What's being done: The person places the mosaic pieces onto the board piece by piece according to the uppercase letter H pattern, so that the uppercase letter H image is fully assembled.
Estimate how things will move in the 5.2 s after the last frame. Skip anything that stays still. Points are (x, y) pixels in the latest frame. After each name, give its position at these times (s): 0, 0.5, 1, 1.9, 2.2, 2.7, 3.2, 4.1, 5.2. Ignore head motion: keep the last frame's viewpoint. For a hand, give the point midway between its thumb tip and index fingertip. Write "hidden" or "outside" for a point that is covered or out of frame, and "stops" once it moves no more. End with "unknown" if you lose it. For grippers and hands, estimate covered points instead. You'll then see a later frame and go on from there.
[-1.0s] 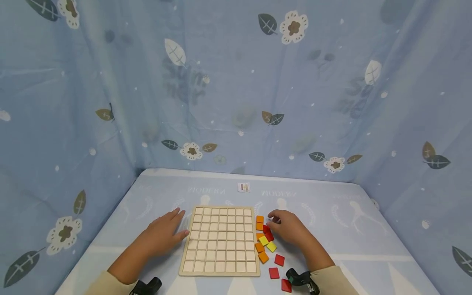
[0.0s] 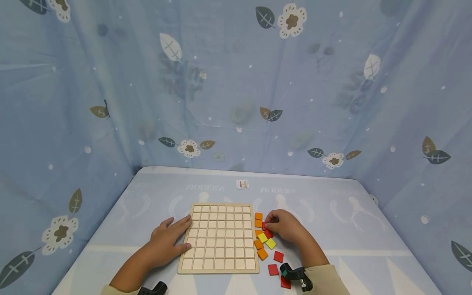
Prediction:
red square mosaic tile: (265, 225) (266, 220) (240, 213) (213, 213) stops
right hand: (263, 226) (265, 219) (240, 213) (213, 212) (213, 212) (212, 213) (212, 214) (252, 223) (265, 236)

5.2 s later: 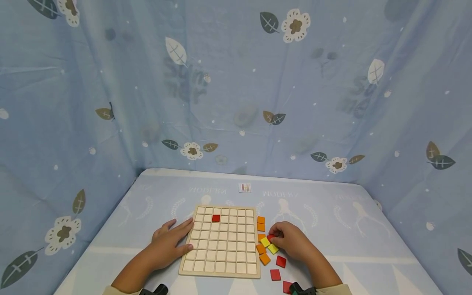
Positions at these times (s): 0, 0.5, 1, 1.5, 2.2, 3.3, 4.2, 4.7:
red square mosaic tile: (271, 238) (270, 232) (246, 218) (220, 220) (214, 225) stops
right hand: (268, 240) (268, 231) (245, 217) (220, 218) (213, 225) (213, 227) (277, 254) (280, 259)

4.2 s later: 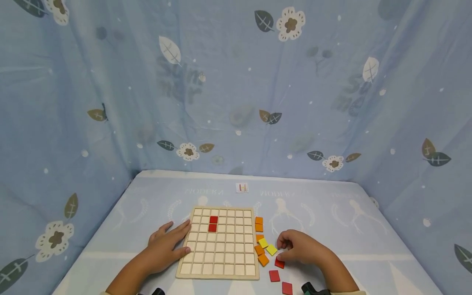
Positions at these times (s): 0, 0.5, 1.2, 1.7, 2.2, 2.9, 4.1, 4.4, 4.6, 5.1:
red square mosaic tile: (280, 263) (279, 261) (281, 259) (281, 258) (267, 239) (223, 230) (211, 231) (211, 234) stops
right hand: (276, 255) (278, 259) (280, 257) (281, 261) (265, 240) (223, 229) (211, 231) (211, 233) (210, 234) (209, 237)

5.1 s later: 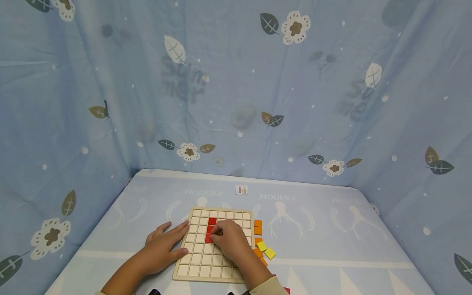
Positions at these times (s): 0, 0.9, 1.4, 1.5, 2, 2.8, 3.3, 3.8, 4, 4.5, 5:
red square mosaic tile: (273, 280) (273, 280) (273, 280) (273, 280) (273, 280) (273, 280) (273, 280) (261, 263) (250, 246) (220, 234) (206, 242)
right hand: (207, 238) (207, 241) (227, 223) (237, 226) (267, 271) (271, 283) (272, 283) (259, 264) (248, 247) (218, 231) (204, 242)

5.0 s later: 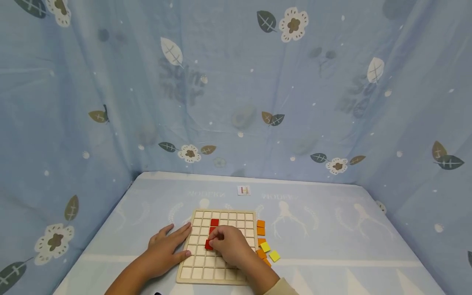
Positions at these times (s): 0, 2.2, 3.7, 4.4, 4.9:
red square mosaic tile: hidden hidden (289, 291) (290, 283) (266, 254)
right hand: (206, 244) (207, 252) (283, 293) (287, 291) (265, 251)

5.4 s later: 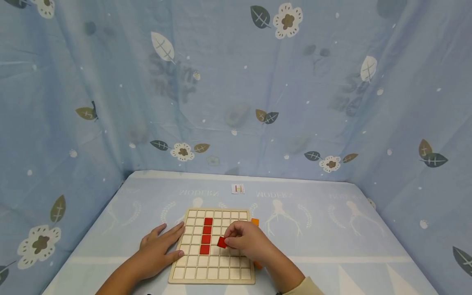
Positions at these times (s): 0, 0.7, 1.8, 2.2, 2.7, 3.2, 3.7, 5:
red square mosaic tile: (222, 243) (202, 255) (203, 261) stops
right hand: (223, 242) (200, 255) (200, 265) (200, 266) (200, 266) (209, 256) (255, 245) (258, 246)

